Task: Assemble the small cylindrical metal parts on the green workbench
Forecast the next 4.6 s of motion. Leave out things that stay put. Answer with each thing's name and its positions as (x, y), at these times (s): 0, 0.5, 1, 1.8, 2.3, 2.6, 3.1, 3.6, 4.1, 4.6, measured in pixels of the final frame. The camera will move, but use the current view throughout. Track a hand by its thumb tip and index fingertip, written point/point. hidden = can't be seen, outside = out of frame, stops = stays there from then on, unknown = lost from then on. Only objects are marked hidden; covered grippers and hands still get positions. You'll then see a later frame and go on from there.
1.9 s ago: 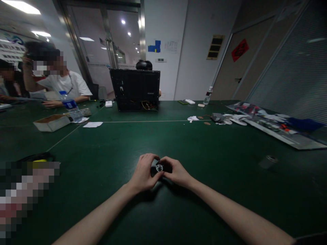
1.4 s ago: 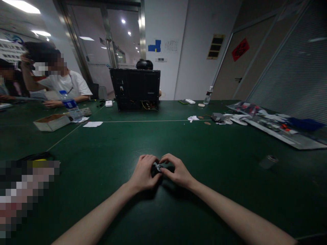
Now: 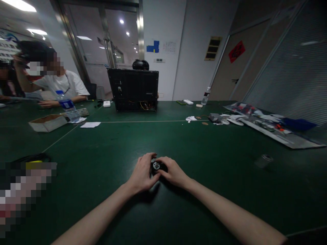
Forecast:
short metal cylinder: (156, 167) (230, 134) (241, 146) stops
tiny metal insert: hidden (162, 167) (162, 167) (162, 164) (162, 161) (163, 160) (162, 160) hidden hidden hidden
right hand: (158, 172)/(154, 164) (223, 133)/(226, 130) (239, 143)/(242, 143) (164, 171)/(160, 168) (164, 159)/(162, 159) (165, 157)/(163, 158) (164, 161)/(163, 158) (172, 149)/(172, 148) (244, 140)/(245, 139) (242, 144)/(243, 142)

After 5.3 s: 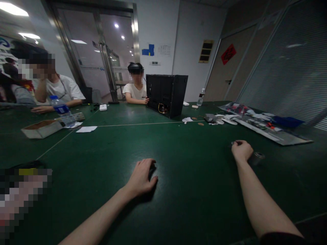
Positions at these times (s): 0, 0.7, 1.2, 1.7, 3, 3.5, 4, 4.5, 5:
long metal cylinder: (257, 159) hidden hidden (172, 151) (157, 168) (154, 168) (157, 162) stops
left hand: (157, 177)/(157, 164) (157, 177)/(157, 164) (157, 177)/(157, 165) (158, 175)/(157, 163) (157, 173)/(156, 163) (154, 166)/(153, 158) (155, 167)/(154, 159) stops
right hand: (236, 144)/(236, 143) (249, 146)/(261, 142) (253, 148)/(265, 140) (173, 147)/(171, 138) (158, 175)/(155, 162) (157, 181)/(152, 159) (158, 168)/(154, 158) (161, 160)/(154, 163) (160, 160)/(154, 160)

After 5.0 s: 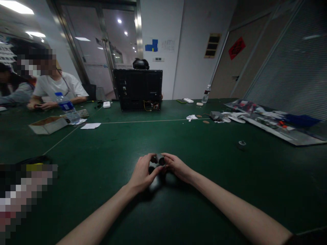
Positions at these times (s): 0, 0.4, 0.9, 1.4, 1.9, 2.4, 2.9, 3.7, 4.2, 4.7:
long metal cylinder: (161, 161) (159, 160) (158, 162) (157, 163) (156, 165) (157, 169) (157, 162) (156, 163) (158, 164) (154, 163)
left hand: (161, 167)/(158, 159) (161, 168)/(159, 157) (159, 167)/(157, 157) (159, 166)/(155, 158) (160, 166)/(157, 163) (158, 161)/(159, 165) (156, 159)/(154, 170) (158, 167)/(157, 162) (159, 168)/(158, 162) (156, 166)/(156, 160)
right hand: (164, 159)/(157, 158) (162, 165)/(158, 155) (159, 176)/(156, 156) (159, 176)/(155, 156) (159, 176)/(153, 157) (158, 181)/(155, 158) (157, 170)/(157, 158) (161, 172)/(155, 160) (164, 158)/(162, 158) (163, 167)/(161, 166)

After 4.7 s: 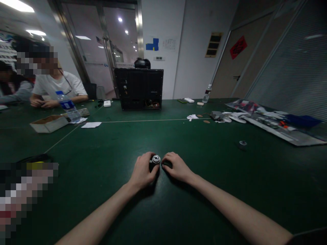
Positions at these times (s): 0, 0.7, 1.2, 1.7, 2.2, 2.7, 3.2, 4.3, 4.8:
long metal cylinder: (156, 161) (156, 162) (248, 139) (269, 157) stops
tiny metal insert: hidden hidden (161, 165) (161, 165) (161, 165) (158, 159) stops
left hand: (157, 165)/(157, 159) (155, 171)/(158, 156) (157, 172)/(157, 156) (158, 173)/(157, 158) (156, 173)/(157, 159) (157, 171)/(158, 159) stops
right hand: (164, 166)/(162, 165) (157, 167)/(155, 160) (243, 139)/(248, 140) (257, 152)/(274, 146) (166, 167)/(161, 159) (159, 160)/(159, 158) (161, 154)/(158, 157) (160, 160)/(159, 156) (163, 153)/(161, 158)

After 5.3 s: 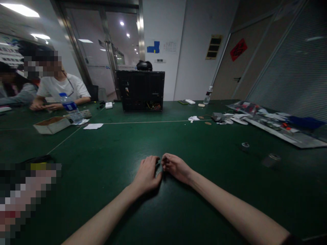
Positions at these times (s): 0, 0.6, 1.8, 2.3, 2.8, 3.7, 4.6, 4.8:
short metal cylinder: (245, 147) (245, 147) (245, 147) (245, 147) (245, 147) (222, 142) (155, 172) (156, 172)
left hand: (161, 172)/(162, 162) (161, 172)/(161, 163) (161, 173)/(160, 161) (161, 173)/(160, 161) (161, 173)/(160, 161) (161, 173)/(160, 162) (150, 159)/(157, 158) (151, 159)/(157, 158)
right hand: (166, 156)/(165, 160) (164, 163)/(163, 159) (273, 156)/(275, 154) (273, 156)/(274, 155) (257, 144)/(261, 139) (221, 142)/(218, 138) (158, 178)/(153, 169) (158, 174)/(154, 164)

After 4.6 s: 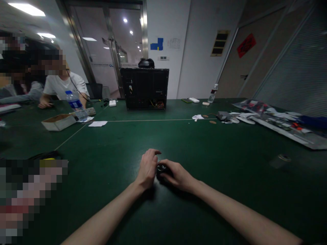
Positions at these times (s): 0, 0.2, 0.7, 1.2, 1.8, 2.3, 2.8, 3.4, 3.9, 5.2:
short metal cylinder: (161, 169) (162, 170) (167, 163) stops
left hand: (155, 156)/(161, 156) (156, 157)/(162, 156) (161, 159)/(165, 156) (170, 171)/(167, 155) (168, 171)/(169, 155) (166, 171)/(168, 157) stops
right hand: (162, 176)/(157, 167) (163, 172)/(158, 162) (169, 158)/(165, 155) (170, 157)/(166, 154) (169, 159)/(167, 154) (168, 163)/(167, 156) (165, 165)/(164, 159) stops

